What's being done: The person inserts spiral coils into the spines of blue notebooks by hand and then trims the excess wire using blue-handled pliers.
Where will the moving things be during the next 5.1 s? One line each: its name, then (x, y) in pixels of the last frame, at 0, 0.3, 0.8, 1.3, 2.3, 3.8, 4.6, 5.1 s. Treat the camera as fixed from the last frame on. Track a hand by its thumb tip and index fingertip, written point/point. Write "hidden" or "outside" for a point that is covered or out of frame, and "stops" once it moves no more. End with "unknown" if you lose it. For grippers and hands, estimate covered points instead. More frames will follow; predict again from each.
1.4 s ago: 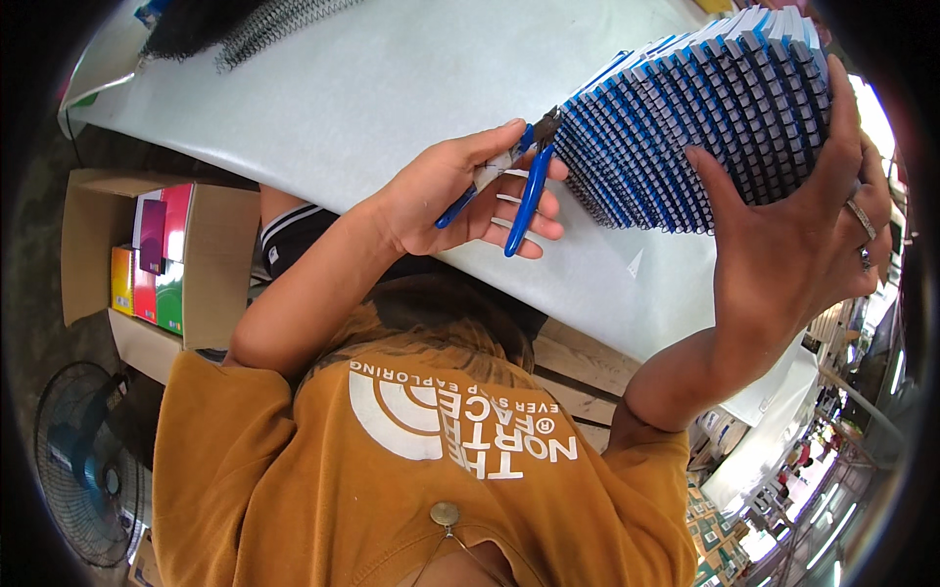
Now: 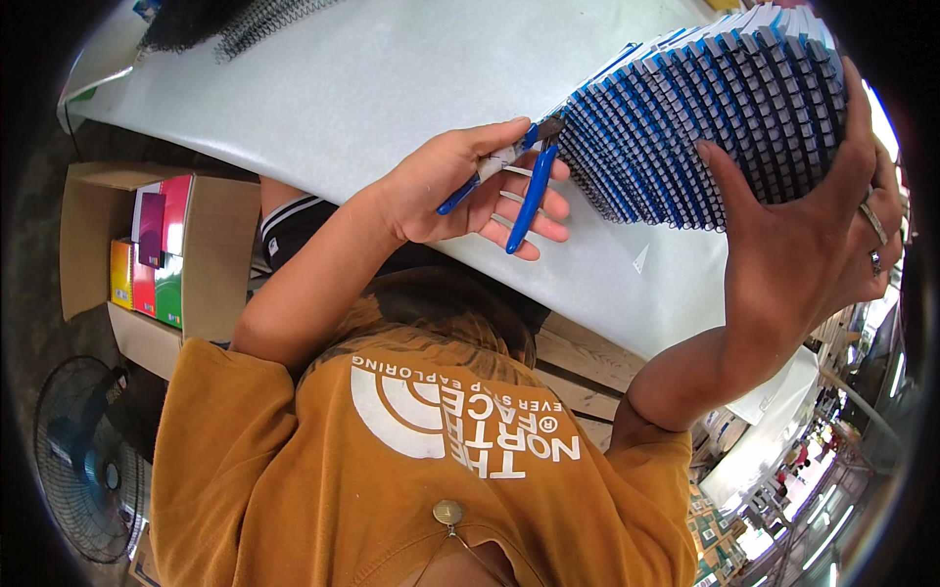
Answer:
blue-handled pliers: (517, 173) (518, 174) (514, 163) (519, 180) (514, 178) (508, 174) (506, 174) (499, 138)
stack of blue spiral notebooks: (705, 126) (707, 127) (705, 129) (705, 132) (707, 133) (699, 137) (696, 144) (721, 151)
left hand: (520, 116)/(566, 177) (519, 117)/(567, 179) (512, 109)/(561, 171) (538, 138)/(536, 172) (521, 139)/(542, 187) (518, 137)/(519, 182) (520, 133)/(528, 182) (493, 156)/(464, 130)
right hand: (709, 146)/(829, 77) (713, 146)/(830, 78) (713, 148)/(831, 87) (721, 153)/(832, 102) (724, 153)/(835, 112) (734, 148)/(834, 122) (754, 150)/(835, 146) (801, 234)/(854, 233)

